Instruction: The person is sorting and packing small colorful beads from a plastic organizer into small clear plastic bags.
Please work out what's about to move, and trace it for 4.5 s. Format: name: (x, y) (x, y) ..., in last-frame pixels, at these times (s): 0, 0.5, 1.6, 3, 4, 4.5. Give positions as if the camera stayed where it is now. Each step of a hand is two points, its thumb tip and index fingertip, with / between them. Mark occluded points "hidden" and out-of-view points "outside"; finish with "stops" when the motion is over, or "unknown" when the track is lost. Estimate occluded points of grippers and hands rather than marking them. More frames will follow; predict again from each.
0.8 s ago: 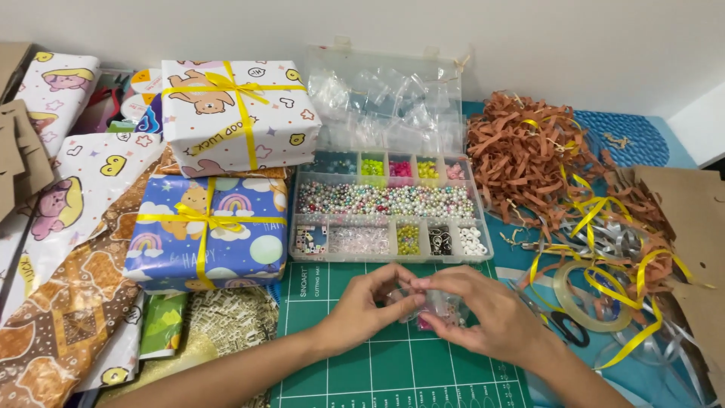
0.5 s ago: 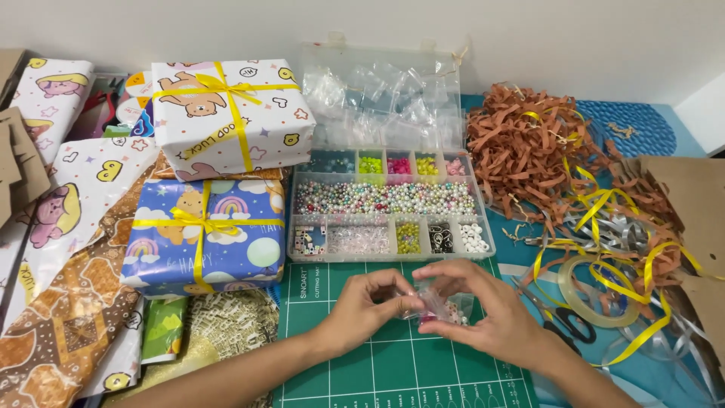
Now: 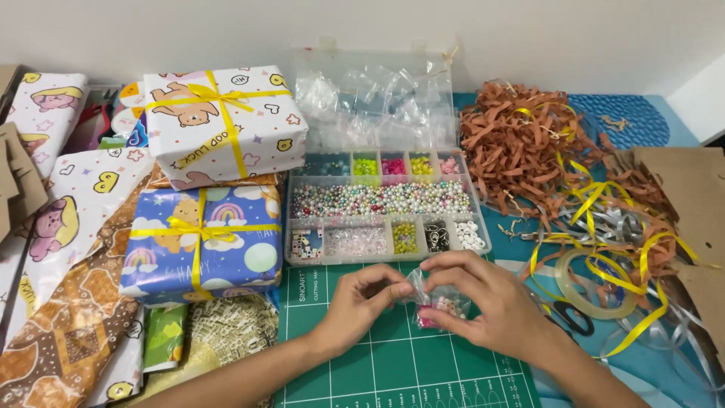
left hand: (409, 287)/(412, 291) (414, 298)/(406, 291) (418, 296)/(420, 290) (421, 308)/(408, 306) (404, 284)/(425, 281) (395, 264)/(424, 270)
right hand: (422, 317)/(427, 288) (423, 302)/(424, 281) (420, 315)/(405, 307) (436, 272)/(425, 276) (433, 277)/(428, 272) (469, 248)/(475, 245)

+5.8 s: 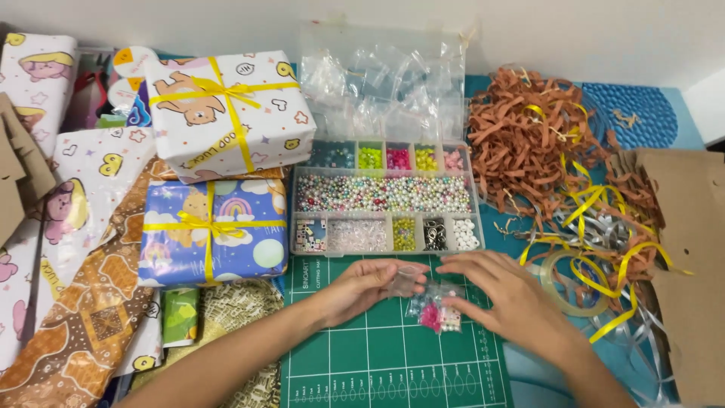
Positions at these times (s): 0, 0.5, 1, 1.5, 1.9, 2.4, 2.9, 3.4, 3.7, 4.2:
pinch of yellow beads: hidden hidden hidden hidden hidden hidden hidden (423, 155) (432, 148) (419, 248)
right hand: (445, 305)/(439, 270) (421, 149)/(416, 144) (421, 165)/(418, 151) (420, 166)/(422, 163) (420, 166)/(419, 162) (421, 167)/(418, 164) (419, 168)/(421, 167) (421, 161)/(424, 160) (429, 154)/(430, 150) (422, 250)/(411, 246)

